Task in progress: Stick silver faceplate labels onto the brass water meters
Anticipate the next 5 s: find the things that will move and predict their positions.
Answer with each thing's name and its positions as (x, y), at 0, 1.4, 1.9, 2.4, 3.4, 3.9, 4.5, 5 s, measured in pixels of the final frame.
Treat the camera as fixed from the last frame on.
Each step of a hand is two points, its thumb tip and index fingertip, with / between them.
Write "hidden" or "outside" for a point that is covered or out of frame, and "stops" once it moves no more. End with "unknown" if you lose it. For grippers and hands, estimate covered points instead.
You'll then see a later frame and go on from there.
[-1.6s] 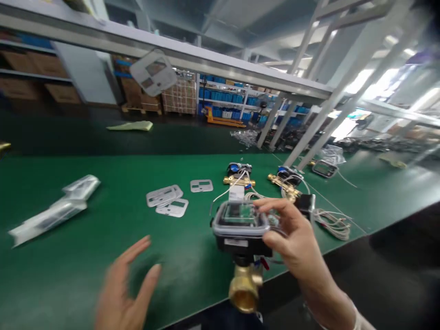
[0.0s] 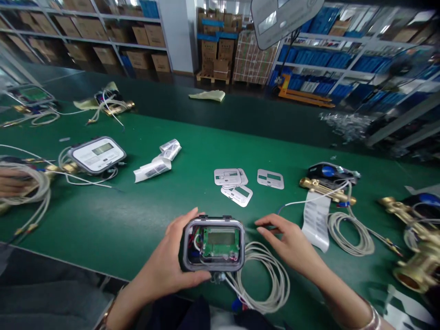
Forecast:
brass water meter with exposed green circuit board: (214, 245) (192, 217) (195, 224) (195, 224) (195, 224) (195, 224) (164, 224) (172, 239)
small barcode sticker: hidden hidden hidden hidden hidden hidden (193, 204) (167, 244)
left hand: (208, 273)/(194, 212) (185, 243)/(171, 198) (149, 165)/(149, 167) (149, 154)/(158, 161) (147, 155)/(161, 160) (149, 189)/(130, 178) (163, 239)/(149, 213) (173, 253)/(162, 221)
right hand: (260, 228)/(255, 227) (241, 224)/(235, 220) (189, 175)/(187, 174) (166, 161)/(170, 164) (161, 157)/(162, 158) (201, 198)/(208, 172) (191, 212)/(201, 202) (169, 233)/(175, 237)

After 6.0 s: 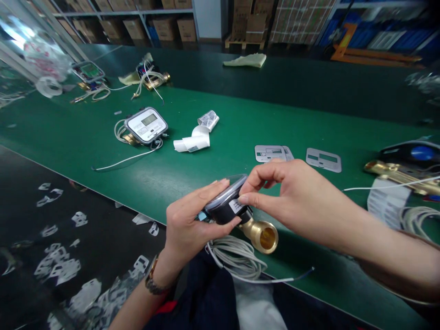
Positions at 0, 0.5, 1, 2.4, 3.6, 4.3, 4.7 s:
brass water meter with exposed green circuit board: (229, 202) (235, 191) (230, 159) (202, 151) stops
brass water meter with silver faceplate: (146, 126) (146, 126) (146, 126) (179, 209) (188, 210) (182, 202) (186, 191)
small barcode sticker: (236, 205) (248, 194) hidden hidden hidden hidden hidden
left hand: (237, 215)/(230, 185) (238, 205)/(238, 179) (206, 157)/(211, 144) (182, 225)/(139, 211) (191, 225)/(151, 208) (182, 222)/(146, 196) (184, 212)/(146, 184)
right hand: (238, 197)/(246, 203) (253, 187)/(249, 164) (246, 144)/(243, 145) (180, 188)/(166, 181) (180, 176)/(178, 181) (176, 172)/(173, 176) (176, 165)/(177, 165)

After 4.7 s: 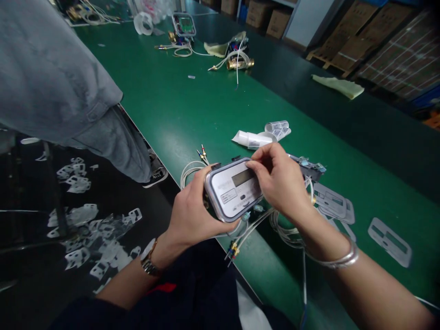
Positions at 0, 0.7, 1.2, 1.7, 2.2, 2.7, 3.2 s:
brass water meter with silver faceplate: (235, 190) (254, 182) (223, 187) (221, 178) (226, 183) (225, 193) (227, 195)
clear protective film: hidden hidden (223, 188) (222, 182) (227, 187) (224, 196) (242, 189)
left hand: (235, 214)/(216, 168) (260, 202)/(236, 161) (212, 215)/(208, 164) (211, 215)/(211, 160) (220, 215)/(215, 165) (217, 214)/(214, 170) (221, 218)/(218, 172)
right hand: (251, 163)/(253, 164) (263, 157)/(264, 160) (244, 170)/(244, 174) (245, 166)/(243, 171) (245, 171)/(248, 173) (247, 215)/(240, 229) (245, 198)/(261, 183)

